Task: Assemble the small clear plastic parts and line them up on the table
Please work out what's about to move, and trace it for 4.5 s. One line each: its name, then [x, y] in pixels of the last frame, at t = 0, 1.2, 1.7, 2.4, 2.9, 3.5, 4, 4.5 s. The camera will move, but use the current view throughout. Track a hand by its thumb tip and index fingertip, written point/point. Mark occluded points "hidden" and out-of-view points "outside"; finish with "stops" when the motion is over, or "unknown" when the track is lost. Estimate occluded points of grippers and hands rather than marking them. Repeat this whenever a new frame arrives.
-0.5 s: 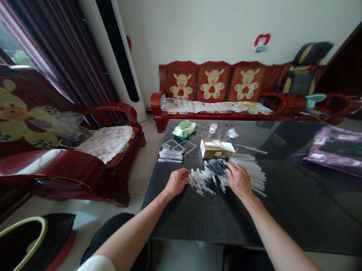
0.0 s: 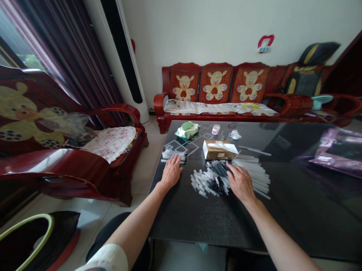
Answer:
bunch of clear plastic pens: [173, 157] [172, 166] [171, 169] [172, 170] [174, 171] [169, 166] stops
left hand: [180, 168]/[181, 157] [184, 175]/[183, 163] [182, 172]/[181, 160] [181, 164]/[180, 160] [176, 164]/[177, 159] [190, 180]/[190, 181] [198, 177]/[200, 174] [194, 168]/[196, 174]
right hand: [229, 171]/[226, 165] [231, 168]/[227, 163] [230, 168]/[226, 162] [228, 169]/[224, 163] [225, 172]/[221, 166] [211, 184]/[208, 188] [208, 179]/[207, 189] [205, 180]/[201, 189]

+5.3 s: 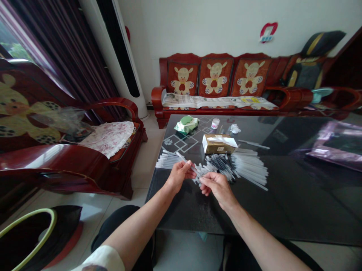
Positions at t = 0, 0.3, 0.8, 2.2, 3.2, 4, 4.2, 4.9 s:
clear plastic pen: [191, 167] [191, 168] [191, 167] [178, 158] [185, 162] [188, 165] [195, 169] [208, 188]
left hand: [192, 161]/[194, 167] [192, 160]/[194, 166] [192, 161]/[194, 167] [187, 158]/[188, 163] [188, 159]/[190, 164] [194, 164]/[194, 167] [200, 169]/[200, 171] [199, 169]/[197, 170]
right hand: [201, 177]/[202, 182] [203, 173]/[199, 183] [203, 173]/[200, 182] [222, 169]/[221, 172] [208, 180]/[208, 185] [234, 169]/[233, 171] [218, 170]/[217, 177] [204, 181]/[201, 187]

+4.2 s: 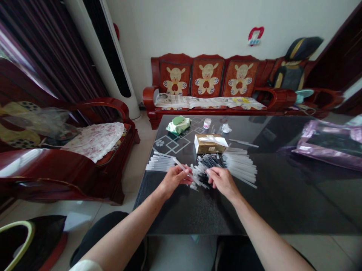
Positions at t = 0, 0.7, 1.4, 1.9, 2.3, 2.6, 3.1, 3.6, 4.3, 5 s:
clear plastic pen: [186, 170] [198, 189] [192, 178] [193, 179] [192, 177] [192, 178] [192, 179] [163, 157] hidden hidden
left hand: [190, 170]/[191, 171] [189, 171]/[188, 171] [189, 172]/[187, 181] [190, 175]/[190, 178] [190, 172]/[185, 181] [189, 173]/[186, 182] [191, 175]/[190, 181] [171, 157]/[171, 166] [187, 175]/[187, 175] [188, 177]/[189, 177]
right hand: [209, 170]/[208, 178] [195, 182]/[192, 188] [194, 181]/[197, 190] [193, 180]/[193, 190] [194, 181]/[197, 190] [193, 182]/[196, 191] [195, 181]/[195, 192] [206, 179]/[206, 183] [241, 163]/[238, 161] [208, 174]/[205, 173]

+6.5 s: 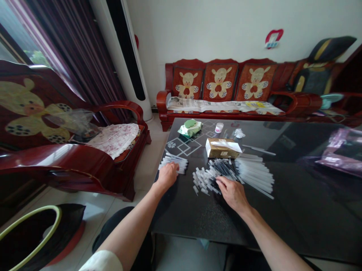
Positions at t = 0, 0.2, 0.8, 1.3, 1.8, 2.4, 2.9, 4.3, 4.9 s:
clear plastic pen: [173, 172] [175, 173] [205, 181] [196, 167] [194, 171] stops
left hand: [177, 174]/[178, 171] [177, 176]/[178, 173] [200, 182]/[200, 184] [188, 162]/[187, 161] [194, 165]/[196, 170] stops
right hand: [219, 181]/[215, 180] [219, 181]/[215, 180] [209, 181]/[207, 192] [211, 179]/[207, 186] [209, 179]/[206, 189] [208, 183]/[206, 189] [209, 181]/[205, 190] [209, 180]/[205, 189] [207, 184]/[207, 189]

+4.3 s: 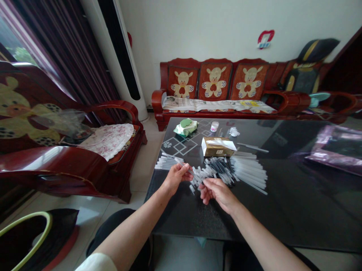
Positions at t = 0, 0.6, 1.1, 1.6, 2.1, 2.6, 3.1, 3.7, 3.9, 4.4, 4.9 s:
clear plastic pen: [191, 171] [190, 171] [178, 161] [181, 163] [186, 168] [179, 163] [193, 173] [200, 182] [199, 179] [201, 179] [169, 157]
left hand: [190, 164]/[192, 170] [189, 164]/[191, 169] [183, 159]/[184, 164] [186, 161]/[188, 167] [188, 163]/[189, 167] [180, 158]/[179, 161] [196, 170]/[198, 174] [198, 173]/[198, 175] [198, 173]/[196, 176] [198, 173]/[200, 175] [176, 155]/[176, 162]
right hand: [204, 179]/[201, 188] [203, 182]/[203, 188] [209, 179]/[210, 184] [210, 181]/[210, 184] [206, 182]/[205, 186] [231, 173]/[231, 176] [213, 177]/[212, 184] [205, 181]/[200, 190] [203, 181]/[202, 192] [205, 180]/[204, 191] [214, 178]/[211, 186]

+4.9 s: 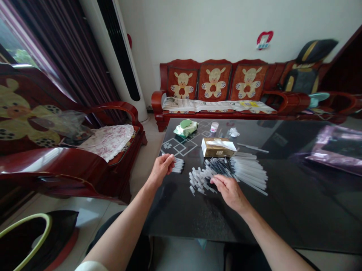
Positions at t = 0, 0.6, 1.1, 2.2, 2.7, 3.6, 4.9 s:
left hand: [176, 155]/[176, 163] [195, 173]/[194, 173] [194, 175]/[193, 174] [195, 176]/[192, 174] [191, 181]/[193, 179] [195, 179]/[195, 175] unknown
right hand: [214, 179]/[211, 187] [239, 169]/[235, 167] [253, 169]/[249, 166] [251, 170]/[247, 168] [226, 171]/[222, 166] [232, 180]/[228, 171] unknown

